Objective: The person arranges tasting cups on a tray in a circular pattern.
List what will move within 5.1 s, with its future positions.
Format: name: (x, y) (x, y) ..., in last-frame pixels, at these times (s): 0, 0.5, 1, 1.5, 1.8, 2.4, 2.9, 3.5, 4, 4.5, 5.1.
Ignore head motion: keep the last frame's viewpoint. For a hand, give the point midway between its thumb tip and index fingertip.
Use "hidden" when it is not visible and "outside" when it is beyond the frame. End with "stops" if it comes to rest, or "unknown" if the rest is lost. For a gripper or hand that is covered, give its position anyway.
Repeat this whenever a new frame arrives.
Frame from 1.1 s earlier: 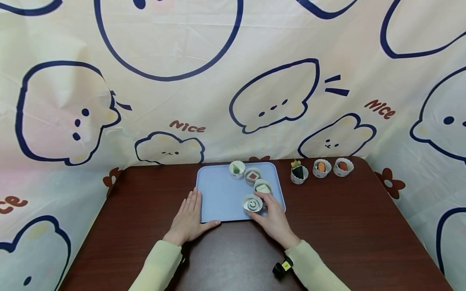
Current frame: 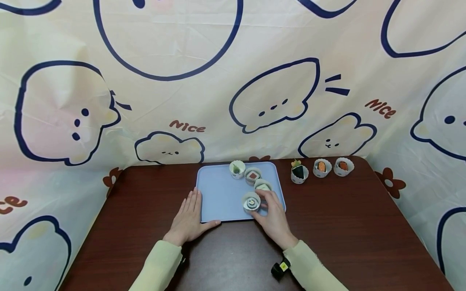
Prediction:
right hand: (248, 202) (249, 201) (252, 198) (259, 195) (264, 191) (274, 187) (285, 184) (299, 180) (314, 175) (328, 169) (339, 162)

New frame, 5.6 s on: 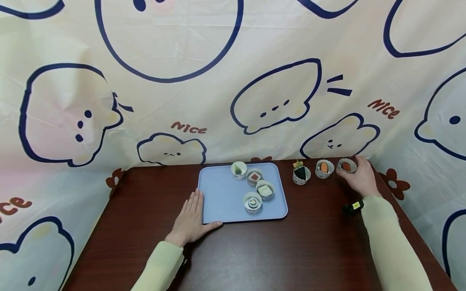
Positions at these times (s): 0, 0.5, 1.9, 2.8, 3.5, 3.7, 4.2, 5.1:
paper cup with red roe sushi: (347, 167) (347, 168) (349, 168) (348, 168) (342, 167) (339, 167) (330, 169) (317, 173)
right hand: (342, 162) (343, 162) (346, 164) (344, 165) (336, 164) (332, 165) (325, 166) (311, 171)

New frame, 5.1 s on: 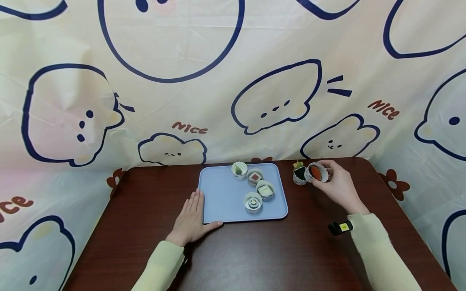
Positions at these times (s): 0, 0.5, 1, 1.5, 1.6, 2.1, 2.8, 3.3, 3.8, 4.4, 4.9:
paper cup with red roe sushi: (317, 173) (310, 176) (300, 180) (290, 185) (288, 186) (273, 191) (257, 198) (245, 200) (239, 197) (234, 195) (232, 197)
right hand: (311, 171) (305, 174) (295, 179) (283, 183) (281, 183) (267, 190) (249, 197) (238, 200) (231, 196) (226, 194) (224, 196)

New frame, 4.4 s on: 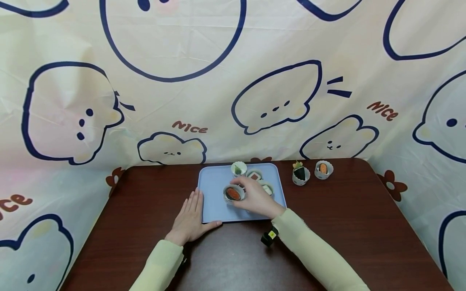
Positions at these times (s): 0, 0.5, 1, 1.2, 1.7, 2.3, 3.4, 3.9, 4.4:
right hand: (226, 193) (224, 195) (224, 198) (224, 198) (224, 198) (227, 198) (243, 186) (252, 183) (262, 178)

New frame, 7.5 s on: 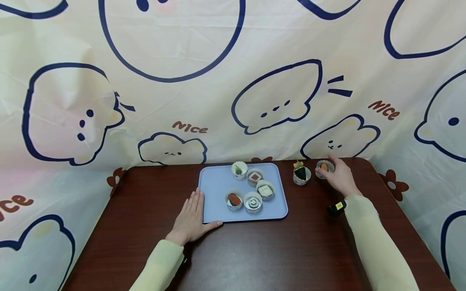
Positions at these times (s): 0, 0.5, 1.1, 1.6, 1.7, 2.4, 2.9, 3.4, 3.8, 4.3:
paper cup with orange salmon sushi: (325, 169) (325, 169) (325, 169) (326, 168) (326, 168) (328, 166) (326, 164) (323, 161) (317, 160) (311, 160)
right hand: (318, 160) (319, 164) (320, 164) (321, 164) (321, 164) (321, 163) (320, 160) (316, 158) (311, 157) (305, 158)

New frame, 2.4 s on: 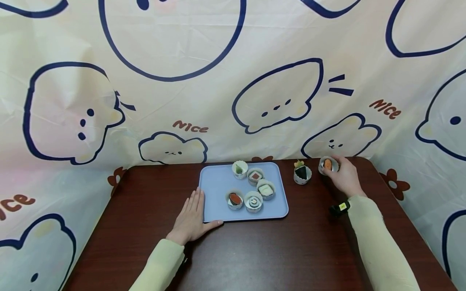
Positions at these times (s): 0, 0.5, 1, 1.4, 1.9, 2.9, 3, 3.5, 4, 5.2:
paper cup with orange salmon sushi: (328, 166) (327, 163) (324, 160) (318, 159) (312, 160) (292, 165) (289, 166) (275, 169) (261, 173) (230, 177)
right hand: (322, 163) (321, 160) (317, 157) (312, 156) (306, 157) (285, 162) (282, 163) (268, 167) (254, 171) (221, 176)

